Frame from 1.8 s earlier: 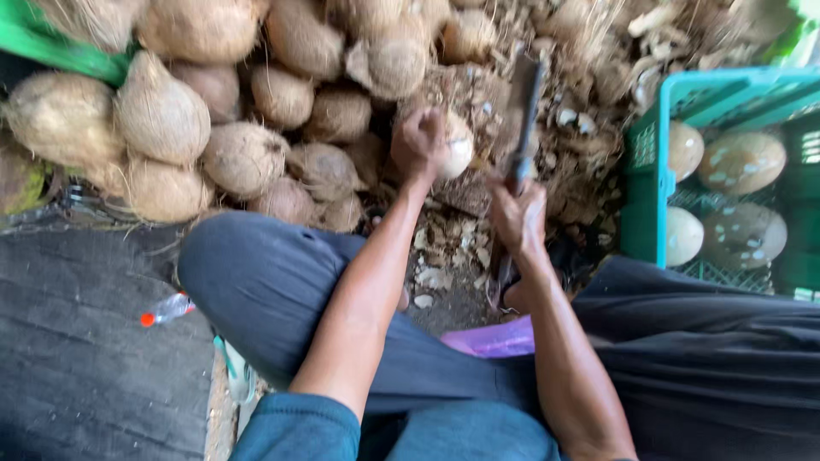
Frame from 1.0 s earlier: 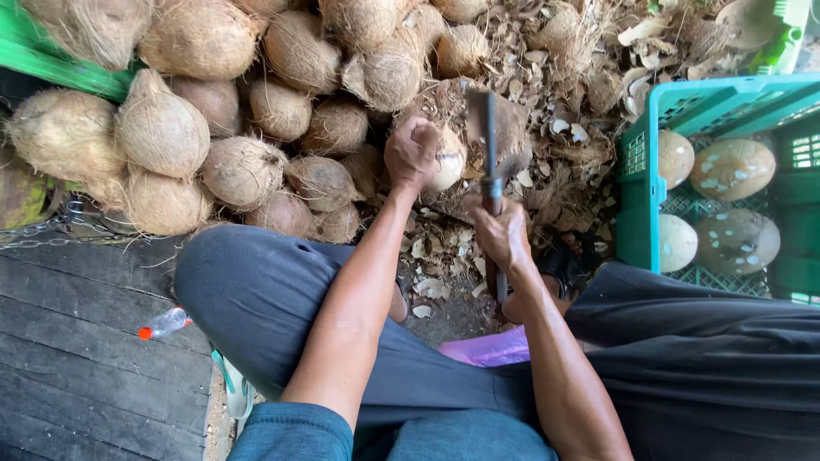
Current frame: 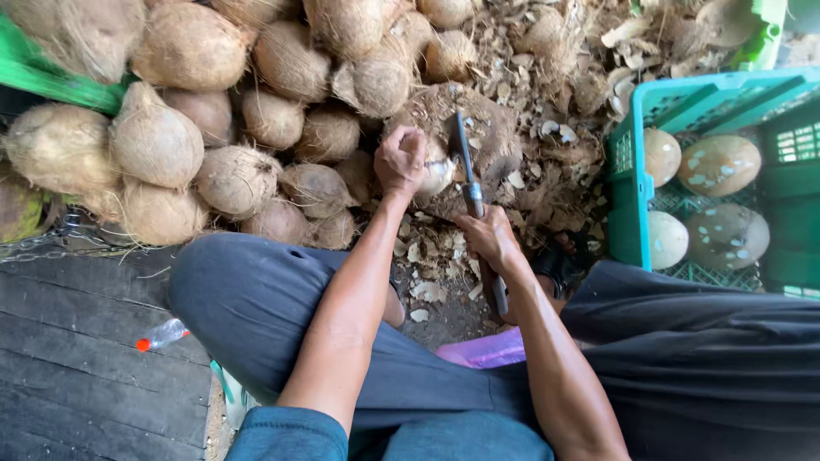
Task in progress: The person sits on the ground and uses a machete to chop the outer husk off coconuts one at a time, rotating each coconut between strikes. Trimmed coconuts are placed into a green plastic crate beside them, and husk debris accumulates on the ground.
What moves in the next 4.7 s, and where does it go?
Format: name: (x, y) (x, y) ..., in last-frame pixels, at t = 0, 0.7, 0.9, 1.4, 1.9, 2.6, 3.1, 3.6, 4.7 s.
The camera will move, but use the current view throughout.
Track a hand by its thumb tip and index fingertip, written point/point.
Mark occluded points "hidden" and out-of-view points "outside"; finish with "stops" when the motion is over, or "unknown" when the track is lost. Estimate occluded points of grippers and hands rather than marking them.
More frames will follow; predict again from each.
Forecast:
machete with wooden handle: (473, 195) (475, 199) (496, 181) (473, 199) (488, 178) (475, 198) (499, 186) (478, 188) (474, 179)
left hand: (422, 128)/(419, 134) (445, 138)/(422, 134) (436, 138)/(419, 126) (426, 131)/(418, 134) (426, 135)/(415, 135) (422, 132)/(409, 140) (443, 139)/(425, 130) (423, 129)/(412, 129) (416, 132)/(411, 129)
right hand: (453, 214)/(466, 229) (454, 214)/(462, 227) (473, 199)/(478, 208) (457, 212)/(469, 229) (467, 207)/(475, 221) (461, 216)/(468, 227) (474, 202)/(480, 207) (461, 197)/(471, 214) (460, 196)/(474, 214)

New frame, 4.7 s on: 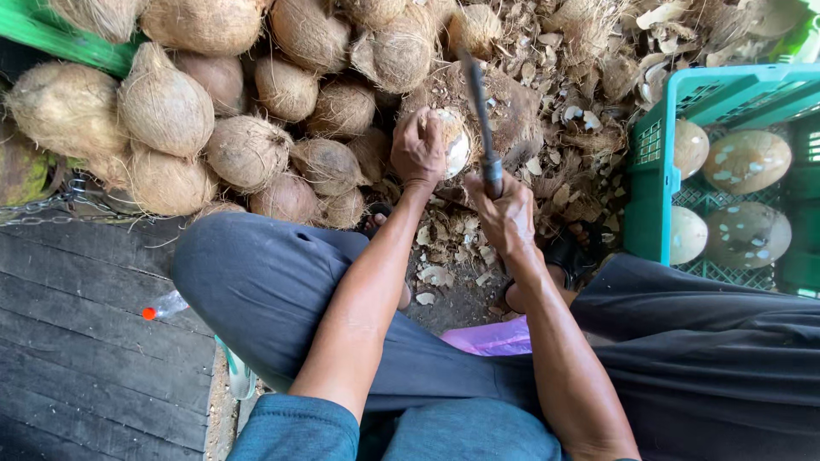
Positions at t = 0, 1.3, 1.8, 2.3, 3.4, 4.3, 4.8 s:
machete with wooden handle: (491, 164) (487, 180) (502, 172) (496, 166) (507, 163) (491, 183) (487, 188)
left hand: (433, 111)/(427, 108) (432, 113)/(429, 114) (435, 112)/(427, 109) (437, 112)/(422, 113) (436, 115)/(421, 115) (440, 110)/(416, 121) (436, 108)/(405, 123)
right hand: (475, 180)/(488, 201) (476, 187)/(485, 199) (479, 185)/(485, 206) (478, 187)/(488, 204) (482, 186)/(492, 204) (475, 197)/(483, 209) (471, 202)/(475, 208)

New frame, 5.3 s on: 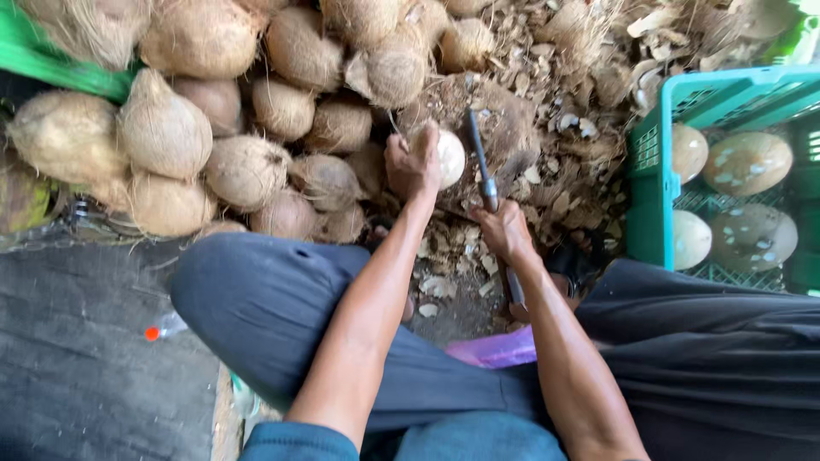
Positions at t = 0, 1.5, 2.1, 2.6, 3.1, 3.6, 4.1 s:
machete with wooden handle: (489, 191) (484, 204) (498, 182) (490, 191) (495, 180) (499, 170) (497, 170)
left hand: (433, 118)/(407, 131) (441, 130)/(408, 130) (444, 137)/(399, 138) (426, 113)/(426, 132) (426, 110)/(426, 130) (423, 116)/(426, 135) (429, 118)/(426, 134)
right hand: (476, 206)/(480, 214) (463, 218)/(467, 229) (493, 202)/(509, 196) (477, 207)/(485, 209) (469, 195)/(477, 198) (479, 189)/(486, 198) (479, 186)/(490, 200)

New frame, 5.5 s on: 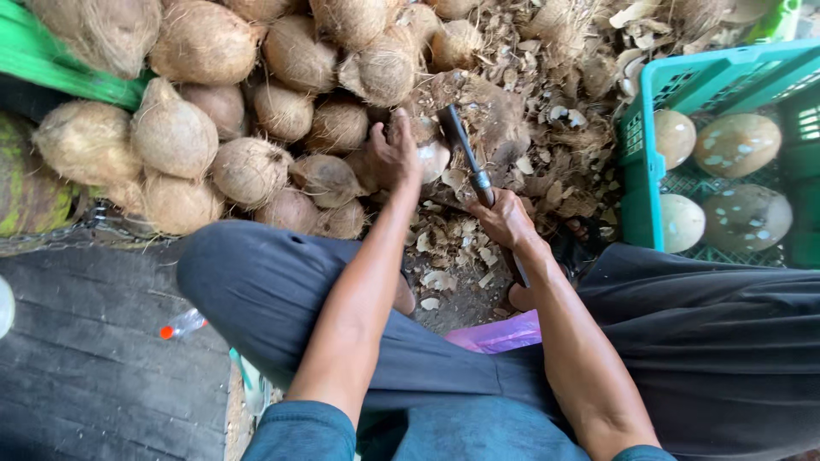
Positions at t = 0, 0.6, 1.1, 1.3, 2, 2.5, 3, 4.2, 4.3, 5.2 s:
partly peeled pale coconut: (422, 149) (424, 146) (432, 148) (430, 151) (428, 151) (427, 150) (435, 145) (437, 142) (438, 145) (430, 147)
machete with wooden handle: (480, 183) (473, 185) (515, 155) (520, 150) (480, 188) (568, 140) (485, 172) (475, 161) (477, 162) (493, 157)
left hand: (408, 109)/(404, 120) (422, 118)/(413, 127) (434, 117)/(415, 121) (423, 110)/(407, 128) (414, 116)/(404, 134) (412, 115)/(399, 135) (413, 99)/(425, 118) (419, 112)/(427, 130) (421, 111)/(427, 131) (415, 109)/(415, 124)
right hand: (468, 203)/(475, 213) (459, 205)/(465, 214) (489, 175)/(498, 187) (495, 170)/(501, 183) (465, 206)/(472, 217) (537, 158)/(539, 172) (470, 188)/(483, 205) (464, 176)/(476, 194) (467, 172)/(477, 190) (464, 178)/(477, 197)

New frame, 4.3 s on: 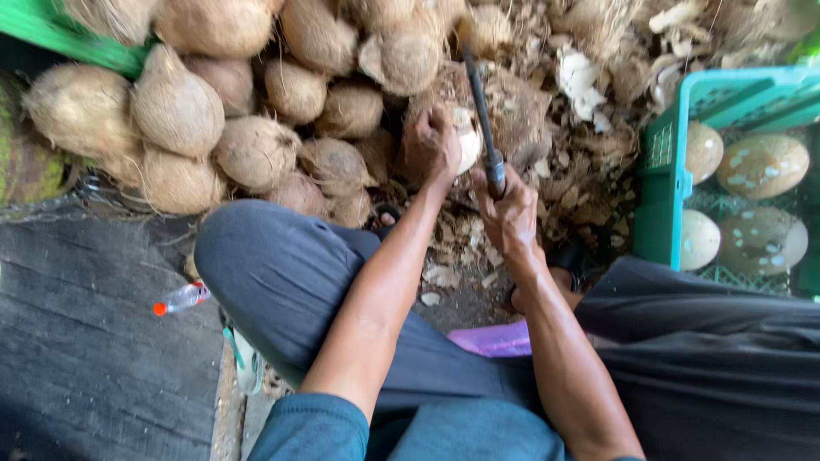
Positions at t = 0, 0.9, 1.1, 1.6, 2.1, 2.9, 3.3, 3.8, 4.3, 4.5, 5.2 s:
machete with wooden handle: (493, 164) (512, 160) (488, 178) (487, 183) (491, 182) (522, 165) (499, 168) (516, 163) (526, 159) (489, 186) (486, 191)
left hand: (438, 102)/(442, 123) (432, 100)/(430, 115) (434, 103)/(431, 117) (424, 108)/(425, 113) (424, 105)/(422, 110) (436, 110)/(425, 125) (454, 113)/(435, 116) (450, 117)/(434, 119) (443, 116)/(434, 128) (438, 108)/(429, 121) (431, 104)/(422, 116)
right hand: (482, 174)/(491, 193) (479, 180)/(489, 201) (475, 191)/(477, 207) (465, 192)/(477, 210) (466, 196)/(474, 210) (500, 179)/(505, 195) (480, 186)/(489, 201) (493, 184)/(502, 200) (495, 180)/(505, 198) (477, 197)/(485, 214) (472, 203)/(482, 219)

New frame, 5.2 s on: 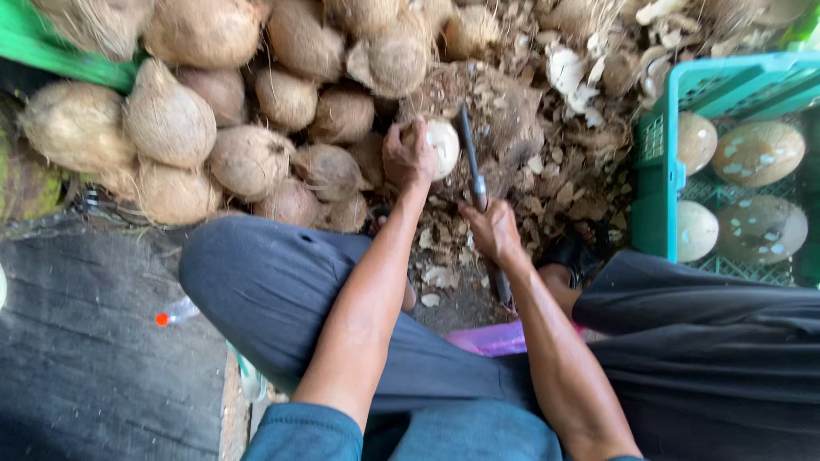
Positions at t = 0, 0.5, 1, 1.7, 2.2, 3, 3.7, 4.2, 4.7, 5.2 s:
partly peeled pale coconut: (430, 149) (431, 146) (440, 144) (451, 135) (453, 134) (444, 136) (443, 138) (439, 141) (431, 143) (439, 139)
machete with wooden handle: (478, 188) (476, 186) (521, 159) (506, 171) (502, 173) (494, 176) (492, 183) (497, 174) (492, 174) (508, 152)
left hand: (420, 104)/(412, 116) (422, 107)/(409, 122) (434, 107)/(426, 120) (427, 97)/(437, 121) (436, 93)/(438, 117) (415, 96)/(433, 110) (428, 90)/(436, 107) (465, 129)/(398, 120) (413, 94)/(422, 121) (429, 103)/(430, 120)
right hand: (465, 200)/(475, 216) (455, 198)/(462, 212) (497, 180)/(506, 194) (492, 185)/(505, 200) (491, 182)/(500, 205) (486, 186)/(490, 205) (478, 196)/(486, 214) (480, 192)/(486, 206) (475, 189)/(486, 205) (484, 174)/(495, 194)

